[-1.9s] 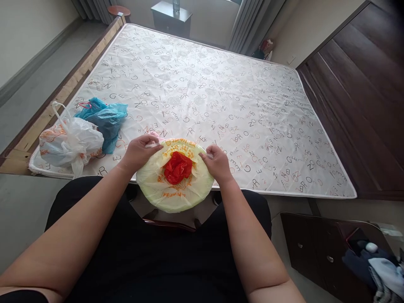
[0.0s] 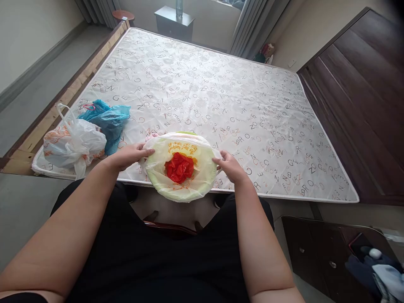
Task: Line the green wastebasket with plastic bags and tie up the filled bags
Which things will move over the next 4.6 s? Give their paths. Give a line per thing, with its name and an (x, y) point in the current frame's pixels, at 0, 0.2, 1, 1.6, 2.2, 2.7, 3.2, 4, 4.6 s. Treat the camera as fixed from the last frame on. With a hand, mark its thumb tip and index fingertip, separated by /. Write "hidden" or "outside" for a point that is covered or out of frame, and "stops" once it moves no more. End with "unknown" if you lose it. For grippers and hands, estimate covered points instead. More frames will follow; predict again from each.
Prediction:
green plastic wastebasket: (181, 168) (181, 168) (181, 168) (181, 168) (181, 168) (181, 168) (197, 168) (193, 161) (185, 157)
white plastic bag with red contents: (181, 167) (181, 168) (181, 164) (183, 152) (186, 162) (186, 158) (199, 149) (189, 147) (186, 146)
left hand: (156, 153)/(157, 152) (156, 152)/(155, 151) (151, 158)/(151, 157) (132, 127)/(131, 134) (152, 174)/(152, 178) (135, 130)/(131, 140) (160, 156)/(156, 155) (167, 156)/(172, 152) (162, 151)/(155, 158)
right hand: (211, 158)/(213, 157) (212, 161)/(213, 163) (214, 167)/(212, 164) (232, 145)/(223, 148) (233, 155)/(219, 153) (216, 182)/(207, 163) (207, 167)/(207, 156) (218, 149)/(221, 146) (200, 160)/(201, 154)

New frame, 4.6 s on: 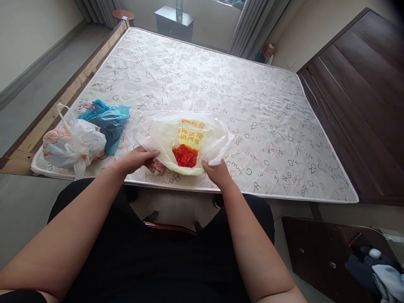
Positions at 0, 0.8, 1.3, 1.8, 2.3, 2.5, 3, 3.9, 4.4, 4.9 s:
white plastic bag with red contents: (186, 146) (185, 144) (183, 145) (181, 149) (183, 149) (183, 148) (185, 153) (182, 168) (183, 167) (184, 173)
left hand: (161, 151)/(155, 158) (139, 132)/(128, 149) (127, 129)/(126, 138) (128, 127)/(139, 131) (93, 120)/(110, 111) (95, 120)/(110, 110) (125, 123)/(124, 113) (174, 155)/(182, 180) (177, 161)/(196, 173) (187, 186)/(199, 181)
right hand: (200, 161)/(201, 154) (240, 149)/(232, 156) (249, 149)/(243, 154) (221, 152)/(220, 151) (243, 150)/(238, 141) (248, 149)/(245, 147) (252, 143)/(237, 137) (189, 167)/(184, 155) (195, 158)/(197, 160) (211, 148)/(211, 152)

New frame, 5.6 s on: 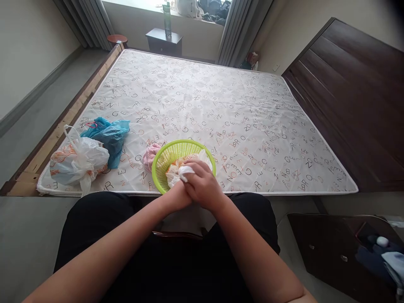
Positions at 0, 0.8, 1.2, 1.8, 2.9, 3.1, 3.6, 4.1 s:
white plastic bag with red contents: (185, 171) (187, 178) (190, 176) (181, 175) (181, 180) (182, 181) (184, 179) (184, 175)
left hand: (203, 183)/(204, 177) (196, 182)/(194, 185) (191, 169)/(189, 169) (182, 162)/(184, 158) (191, 181)/(193, 177) (191, 184)/(195, 177) (186, 178)/(188, 175) (178, 162)/(183, 163)
right hand: (183, 177)/(177, 175) (201, 168)/(193, 162) (203, 161)/(204, 168) (185, 175)/(183, 174) (190, 176)/(186, 163) (191, 172)/(190, 164) (193, 167)/(191, 156) (200, 160)/(202, 163)

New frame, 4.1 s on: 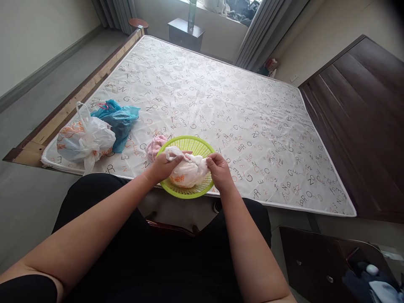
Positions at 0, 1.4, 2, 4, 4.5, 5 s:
white plastic bag with red contents: (188, 170) (209, 160) (168, 170) hidden (127, 147) (131, 145)
left hand: (185, 156)/(189, 158) (182, 168)/(153, 134) (143, 170)/(144, 157) unknown
right hand: (206, 158)/(208, 161) (229, 161)/(224, 163) (229, 240)/(222, 232) (219, 201)/(216, 198) (206, 187)/(217, 173) (208, 173)/(222, 167)

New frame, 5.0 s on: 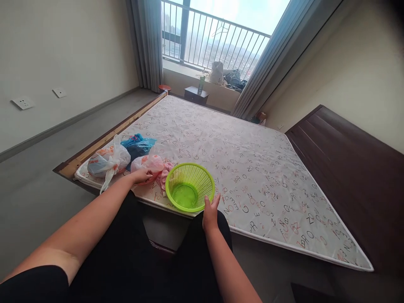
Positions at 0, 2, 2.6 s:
green plastic wastebasket: (189, 188) (193, 197) (197, 199)
left hand: (153, 179)/(151, 180) (148, 175)/(141, 163) (119, 166)/(111, 163)
right hand: (206, 195)/(219, 193) (209, 206)/(211, 200) (213, 208)/(213, 203)

